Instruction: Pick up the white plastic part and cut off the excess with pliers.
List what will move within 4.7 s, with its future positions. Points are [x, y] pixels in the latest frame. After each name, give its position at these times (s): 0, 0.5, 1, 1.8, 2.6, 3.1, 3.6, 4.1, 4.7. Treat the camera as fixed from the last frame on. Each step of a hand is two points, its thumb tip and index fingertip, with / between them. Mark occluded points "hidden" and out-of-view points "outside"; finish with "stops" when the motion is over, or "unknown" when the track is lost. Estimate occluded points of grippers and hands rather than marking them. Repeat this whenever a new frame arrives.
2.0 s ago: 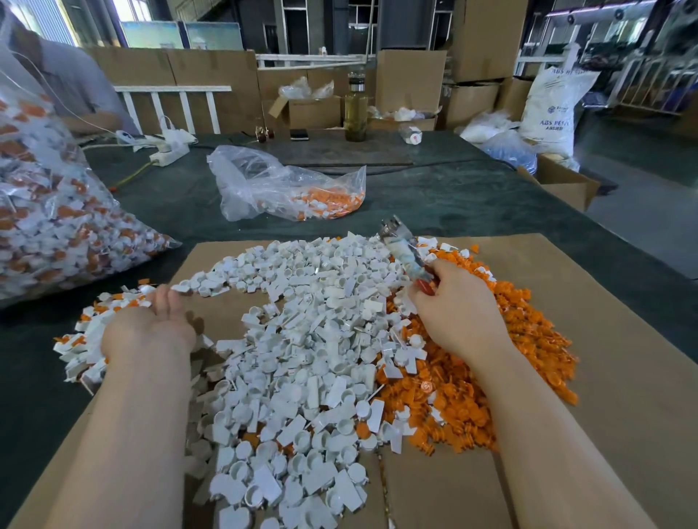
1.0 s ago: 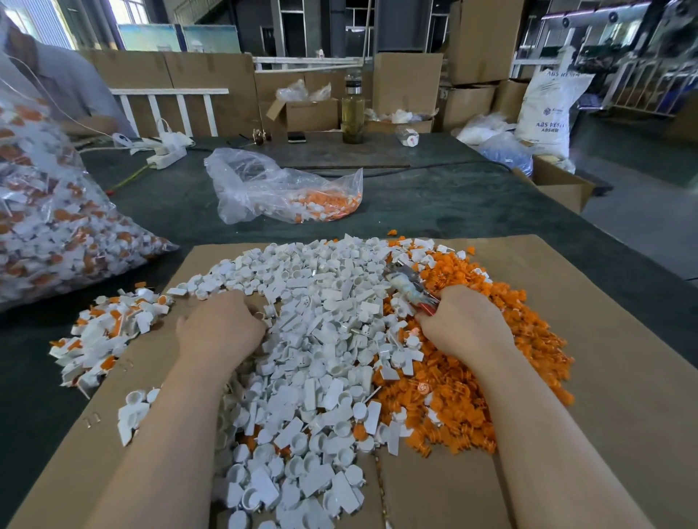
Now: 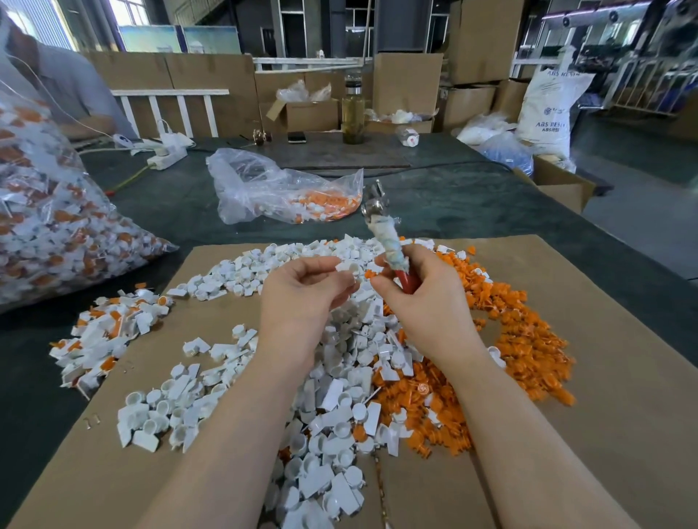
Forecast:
pliers with taped red handles: [389, 240] [382, 240] [385, 238] [384, 250] [375, 281] [369, 279] [392, 267] [412, 280] [415, 291]
white plastic part: [345, 268] [358, 271] [363, 279] [343, 261] [320, 253] [318, 252] hidden hidden hidden
small orange plastic insert: hidden [367, 275] [367, 278] [356, 262] [332, 251] [330, 249] hidden hidden hidden
left hand: [349, 277]/[340, 263] [365, 269]/[364, 260] [371, 280]/[375, 268] [355, 266]/[347, 258] [329, 257]/[325, 248] [329, 257]/[322, 248] unknown
right hand: [371, 274]/[379, 258] [368, 273]/[382, 253] [371, 275]/[386, 252] [383, 290]/[376, 272] [383, 325]/[381, 315] [383, 313]/[374, 319] [402, 293]/[410, 299] [419, 297]/[433, 309] [428, 308]/[443, 315]

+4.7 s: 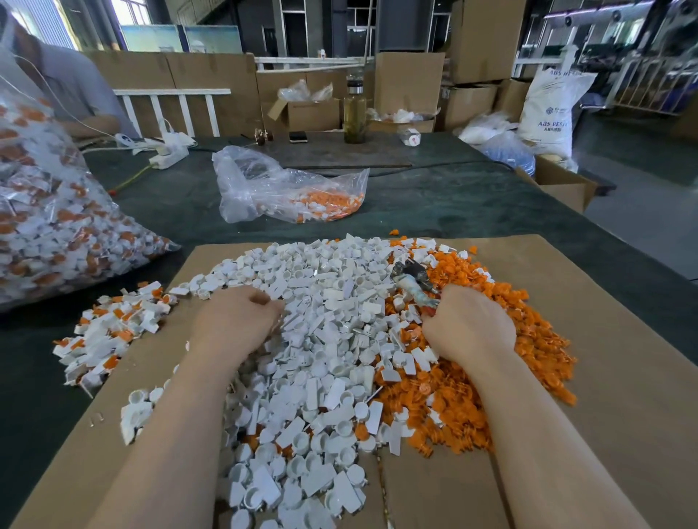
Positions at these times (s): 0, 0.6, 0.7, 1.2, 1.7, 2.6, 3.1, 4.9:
pliers with taped red handles: [417, 290] [412, 286] [413, 281] [406, 247] [376, 265] [397, 239] [390, 239] [383, 270]
white plastic part: hidden [269, 298] [280, 290] [346, 274] [361, 277] [365, 268] [368, 269] [235, 251]
small orange plastic insert: hidden hidden hidden hidden hidden [375, 266] [376, 266] [228, 243]
left hand: [279, 299]/[274, 305] [263, 295]/[271, 285] [278, 288]/[284, 282] [354, 280]/[345, 276] [371, 279]/[362, 280] [371, 273]/[368, 271] [375, 272]/[372, 268] [232, 245]/[235, 244]
right hand: [429, 308]/[444, 315] [417, 300]/[431, 302] [421, 296]/[433, 300] [390, 278]/[398, 285] [371, 297]/[386, 306] [379, 263]/[389, 264] [376, 271]/[388, 274] [391, 305]/[394, 302]

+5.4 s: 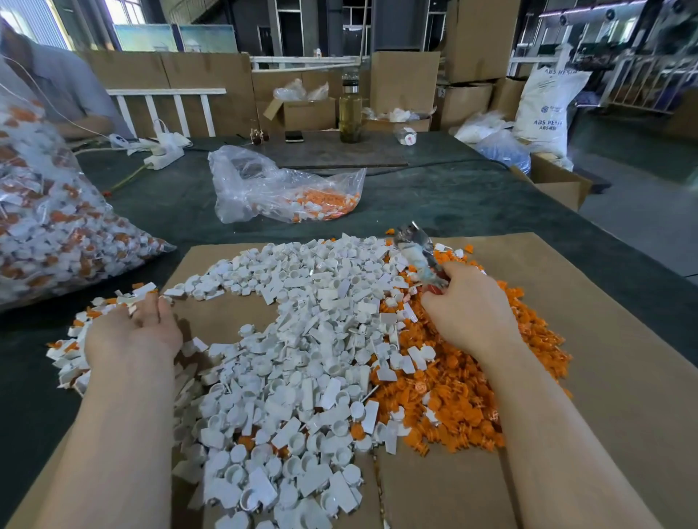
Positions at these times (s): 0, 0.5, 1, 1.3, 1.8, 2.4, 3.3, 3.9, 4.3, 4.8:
pliers with taped red handles: [421, 263] [424, 283] [413, 289] [412, 279] [410, 249] [399, 236] [405, 234] [426, 228] [413, 232] [412, 231]
white plastic part: hidden hidden hidden [297, 315] [332, 276] [346, 264] [357, 263] hidden hidden hidden
small orange plastic insert: hidden hidden hidden hidden hidden [372, 266] [375, 258] [394, 248] [382, 254] [381, 254]
right hand: [428, 288]/[433, 295] [434, 305]/[448, 306] [422, 310]/[435, 313] [424, 303]/[436, 306] [397, 280]/[405, 286] [375, 265]/[380, 267] [376, 257]/[387, 257] [395, 249]/[403, 253] [382, 253]/[391, 259] [382, 254]/[392, 259]

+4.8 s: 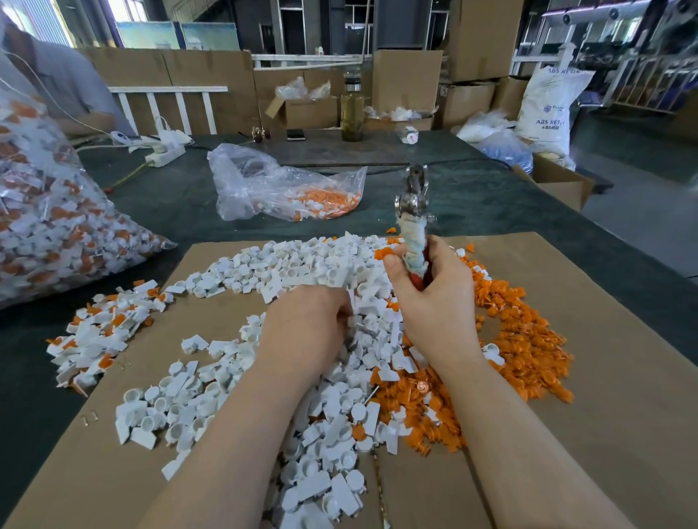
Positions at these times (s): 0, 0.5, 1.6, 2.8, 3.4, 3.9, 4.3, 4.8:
pliers with taped red handles: [413, 230] [408, 233] [401, 235] [379, 274] [371, 279] [399, 258] [420, 263] [415, 286]
small orange plastic insert: [383, 253] [379, 255] [374, 259] [339, 250] [332, 250] hidden hidden hidden
white plastic part: hidden [347, 270] [360, 260] [326, 251] [320, 250] [205, 270] hidden hidden
left hand: [337, 300]/[353, 299] [350, 273]/[344, 273] [368, 269]/[362, 264] [336, 251]/[332, 251] [329, 252]/[327, 251] [204, 268]/[197, 270] [151, 328]/[148, 322] [267, 306]/[254, 322]
right hand: [384, 252]/[394, 258] [380, 254]/[391, 259] [373, 258]/[390, 265] [373, 316]/[375, 306] [378, 321]/[364, 322] [398, 286]/[406, 291] [426, 290]/[435, 295] [432, 311]/[440, 312]

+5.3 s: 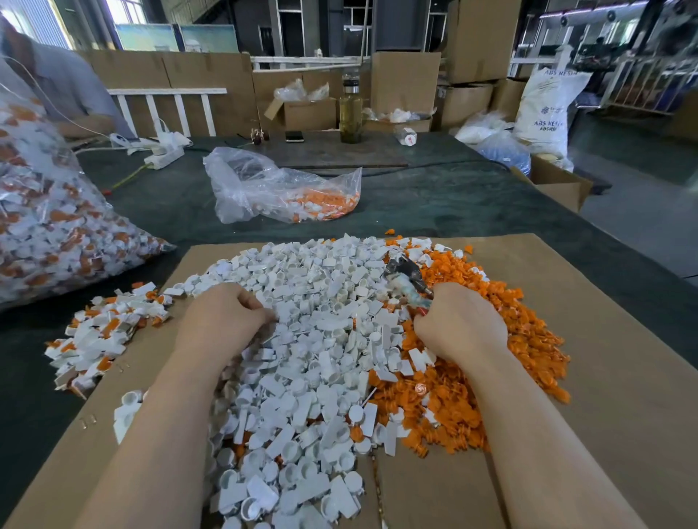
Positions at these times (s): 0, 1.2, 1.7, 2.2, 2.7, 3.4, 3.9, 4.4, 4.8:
pliers with taped red handles: [407, 286] [403, 232] [396, 234] [399, 233] [388, 234] [368, 275] [365, 279] [394, 261] [401, 261]
white plastic part: hidden [348, 268] [356, 268] [362, 268] [345, 264] [318, 244] [318, 246] [203, 263] hidden
small orange plastic insert: hidden [368, 268] [367, 267] [369, 266] [356, 264] [330, 244] [330, 247] hidden hidden
left hand: [273, 306]/[261, 312] [354, 280]/[342, 272] [360, 275]/[355, 272] [366, 272]/[365, 267] [351, 258]/[346, 265] [325, 245]/[325, 248] [324, 252]/[324, 252] [206, 263]/[203, 259] [156, 315]/[161, 313]
right hand: [421, 310]/[432, 313] [375, 263]/[388, 251] [371, 264]/[387, 252] [370, 262]/[388, 257] [379, 276]/[373, 257] [362, 319]/[364, 310] [371, 318]/[361, 316] [397, 294]/[407, 297] [405, 292]/[415, 296]

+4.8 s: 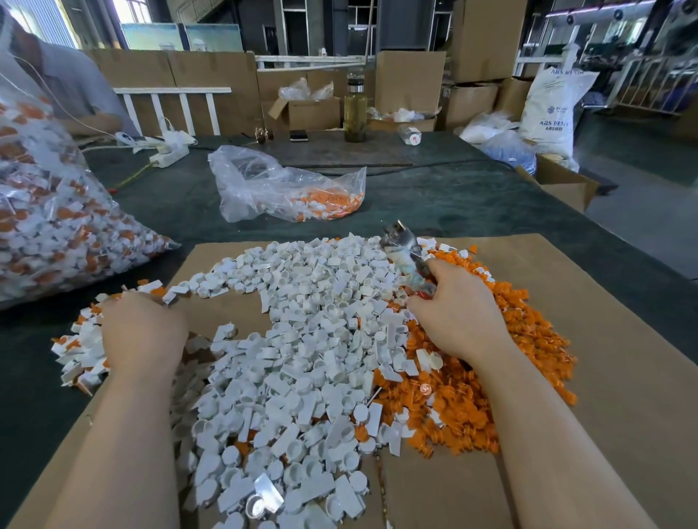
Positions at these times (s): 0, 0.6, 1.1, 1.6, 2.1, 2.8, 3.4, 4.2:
pliers with taped red handles: [407, 261] [416, 264] [425, 279] [427, 279] [423, 283] [424, 283] [418, 294] [417, 267]
left hand: [162, 313]/[166, 311] [194, 296]/[191, 298] [251, 295]/[209, 286] [253, 297]/[245, 291] [245, 291]/[211, 284] [240, 298]/[227, 289] [282, 294]/[296, 287] [285, 295]/[292, 290]
right hand: [411, 292]/[421, 296] [423, 293]/[432, 296] [435, 301]/[449, 288] [435, 303]/[450, 291] [432, 305]/[450, 290] [433, 306]/[450, 291] [430, 316]/[440, 320] [404, 285]/[431, 294]

